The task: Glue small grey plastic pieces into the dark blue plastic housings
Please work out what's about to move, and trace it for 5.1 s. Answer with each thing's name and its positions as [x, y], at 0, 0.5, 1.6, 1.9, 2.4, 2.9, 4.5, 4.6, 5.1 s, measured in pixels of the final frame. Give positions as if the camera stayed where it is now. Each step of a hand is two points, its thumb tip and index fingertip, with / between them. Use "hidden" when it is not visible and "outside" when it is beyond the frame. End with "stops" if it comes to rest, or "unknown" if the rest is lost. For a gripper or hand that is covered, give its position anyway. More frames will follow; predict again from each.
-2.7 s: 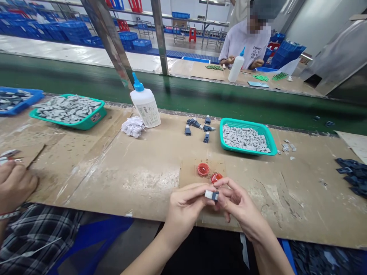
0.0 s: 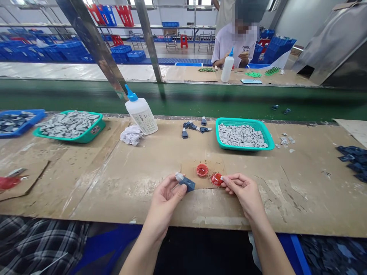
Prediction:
dark blue plastic housing: [186, 183] [207, 187] [128, 162] [129, 161] [130, 157] [130, 157] hidden hidden hidden
dark blue plastic housing: [185, 134] [185, 134] [185, 134] [185, 134] [184, 132] [186, 150] [139, 152] [134, 151] [134, 146]
small grey plastic piece: [222, 178] [216, 189] hidden hidden hidden hidden hidden hidden hidden
small grey plastic piece: hidden hidden hidden [244, 127] [224, 175] [220, 178] hidden hidden hidden
left hand: [187, 184]/[185, 176] [207, 190]/[204, 182] [132, 165]/[130, 155] [148, 146]/[148, 136] [187, 134]/[185, 135] [188, 151]/[186, 144] [144, 155]/[141, 142] [137, 154]/[136, 140] [185, 128]/[186, 125]
right hand: [223, 177]/[224, 180] [219, 187]/[221, 191] [237, 132]/[239, 133] [242, 129]/[242, 131] [227, 175]/[226, 176] [221, 177]/[223, 180] [230, 132]/[232, 134] [228, 134]/[230, 135] [230, 141]/[233, 144]

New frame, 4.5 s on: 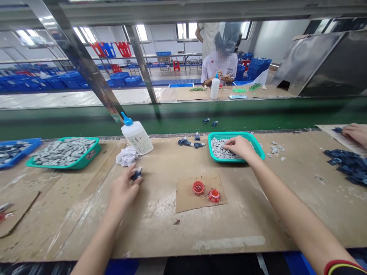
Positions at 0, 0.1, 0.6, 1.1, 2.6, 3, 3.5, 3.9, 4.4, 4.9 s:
dark blue plastic housing: [136, 174] [131, 173] [132, 168] [132, 168] [132, 168] hidden hidden hidden hidden hidden
dark blue plastic housing: hidden hidden hidden hidden [181, 172] [204, 193] [209, 199] [200, 189] [145, 189] hidden
pair of dark blue housings: [210, 122] [210, 122] [210, 122] [204, 116] hidden hidden hidden hidden hidden hidden
small grey plastic piece: hidden hidden [222, 157] [241, 190] [219, 191] [215, 197] hidden hidden hidden hidden
left hand: [141, 176]/[138, 163] [134, 175]/[134, 162] [181, 146]/[182, 142] [205, 123]/[198, 115] [180, 172]/[183, 166] [203, 192]/[203, 184] [209, 200]/[210, 190] [206, 198]/[202, 178] [150, 190]/[150, 184] unknown
right hand: [224, 146]/[226, 147] [222, 147]/[224, 149] [223, 156]/[227, 158] [242, 188]/[242, 192] [221, 191]/[222, 196] [216, 197]/[218, 201] [211, 201]/[216, 206] [211, 187]/[206, 199] [234, 146]/[232, 145] [230, 144]/[229, 146]

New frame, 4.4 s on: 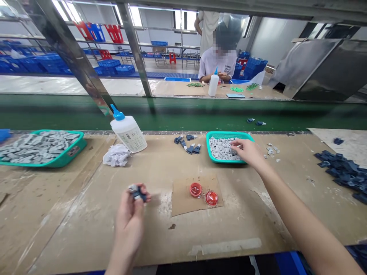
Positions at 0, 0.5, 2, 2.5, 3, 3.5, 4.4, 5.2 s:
dark blue plastic housing: [138, 193] hidden [112, 186] [112, 186] [112, 186] hidden hidden hidden
dark blue plastic housing: hidden hidden [170, 199] [188, 205] [206, 212] [208, 212] [107, 180] [110, 179]
pair of dark blue housings: [256, 121] [256, 121] [256, 121] [256, 121] [256, 121] [256, 121] [256, 121] [190, 121]
small grey plastic piece: hidden hidden [216, 196] [221, 198] [214, 212] hidden hidden hidden
right hand: [232, 147]/[231, 146] [228, 145]/[227, 147] [216, 196]/[220, 201] [222, 198]/[224, 202] [211, 210]/[217, 213] [211, 214]/[219, 222] [226, 143]/[225, 141] [251, 167]/[246, 166]

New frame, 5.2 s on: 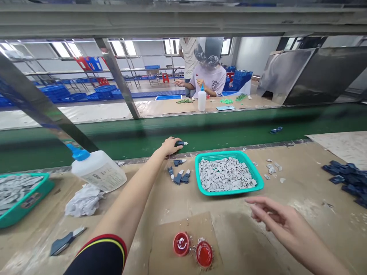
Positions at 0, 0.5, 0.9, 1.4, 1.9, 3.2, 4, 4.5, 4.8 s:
dark blue plastic housing: hidden hidden [170, 183] [153, 258] outside [113, 255] [82, 235] stops
dark blue plastic housing: hidden hidden hidden hidden hidden hidden [175, 161] [167, 163] [114, 229]
pair of dark blue housings: [180, 144] [176, 170] hidden hidden hidden hidden hidden hidden hidden
small grey plastic piece: hidden [227, 243] [213, 260] [212, 258] outside hidden hidden hidden hidden
small grey plastic piece: hidden hidden hidden hidden hidden hidden hidden [233, 235] [219, 260]
left hand: [183, 143]/[181, 138] [182, 169]/[182, 165] [176, 185]/[172, 180] [159, 258]/[155, 235] outside [120, 261]/[122, 234] [175, 161]/[175, 157] [168, 171]/[170, 165] [106, 261]/[98, 250]
right hand: [255, 208]/[249, 202] [227, 244]/[228, 243] [214, 258]/[218, 261] [214, 261]/[217, 264] outside [221, 177]/[220, 176] [231, 176]/[225, 175] [233, 237]/[236, 240] [219, 261]/[222, 257]

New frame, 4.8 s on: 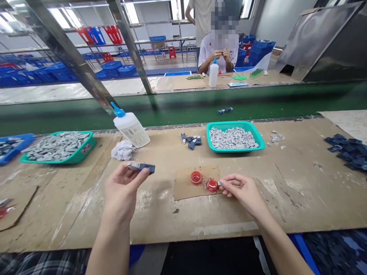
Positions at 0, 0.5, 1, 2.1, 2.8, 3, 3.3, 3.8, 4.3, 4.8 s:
dark blue plastic housing: [144, 167] [141, 184] [199, 190] [197, 185] [146, 172] [129, 168] stops
dark blue plastic housing: hidden hidden hidden hidden hidden hidden hidden hidden [175, 131] [169, 182]
pair of dark blue housings: [225, 111] [225, 111] [225, 111] [225, 111] [225, 111] [225, 111] [184, 97] [180, 109] hidden hidden
small grey plastic piece: [219, 183] [215, 185] [212, 188] hidden hidden hidden hidden hidden hidden hidden
small grey plastic piece: hidden hidden hidden hidden hidden hidden hidden hidden [227, 140] [217, 185]
left hand: [149, 168]/[142, 165] [143, 185]/[138, 179] [204, 195]/[194, 188] [198, 188]/[199, 173] [135, 166]/[140, 151] [174, 124]/[175, 117] [183, 114]/[180, 109] [182, 124]/[180, 123] [174, 133]/[176, 128] [171, 186]/[166, 173]
right hand: [219, 181]/[221, 183] [215, 183]/[217, 187] [214, 186]/[217, 191] [202, 184]/[201, 194] [217, 131]/[216, 129] [219, 133]/[217, 134] [220, 132]/[217, 132] [221, 134]/[217, 136] [230, 141]/[227, 144] [217, 184]/[218, 186]

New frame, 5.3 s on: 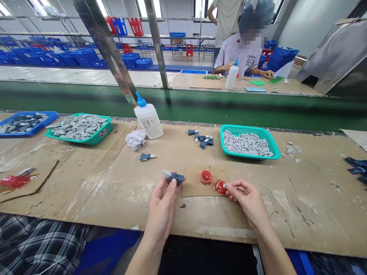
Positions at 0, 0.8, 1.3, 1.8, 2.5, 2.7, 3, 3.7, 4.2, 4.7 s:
dark blue plastic housing: [175, 178] [212, 192] [219, 198] [193, 176] [149, 153] stops
dark blue plastic housing: hidden hidden hidden hidden hidden hidden [188, 136] [195, 167] [215, 193] [217, 199]
small grey plastic piece: [225, 186] [219, 193] hidden hidden hidden hidden hidden hidden hidden hidden
small grey plastic piece: hidden hidden hidden hidden hidden [238, 160] [228, 184] [230, 184] [221, 191] hidden
left hand: [175, 181]/[175, 172] [213, 196]/[212, 181] [211, 201]/[220, 187] [195, 184]/[192, 168] [167, 145]/[177, 132] [191, 128]/[195, 124] [189, 136]/[193, 134] [196, 171]/[195, 161] [215, 197]/[216, 187] [213, 197]/[221, 189]
right hand: [226, 185]/[228, 189] [219, 191]/[222, 196] [221, 195]/[224, 197] [225, 156]/[223, 163] [243, 138]/[237, 138] [241, 159]/[241, 162] [229, 181]/[231, 184] [232, 182]/[233, 185] [222, 189]/[225, 193] [221, 195]/[223, 199]

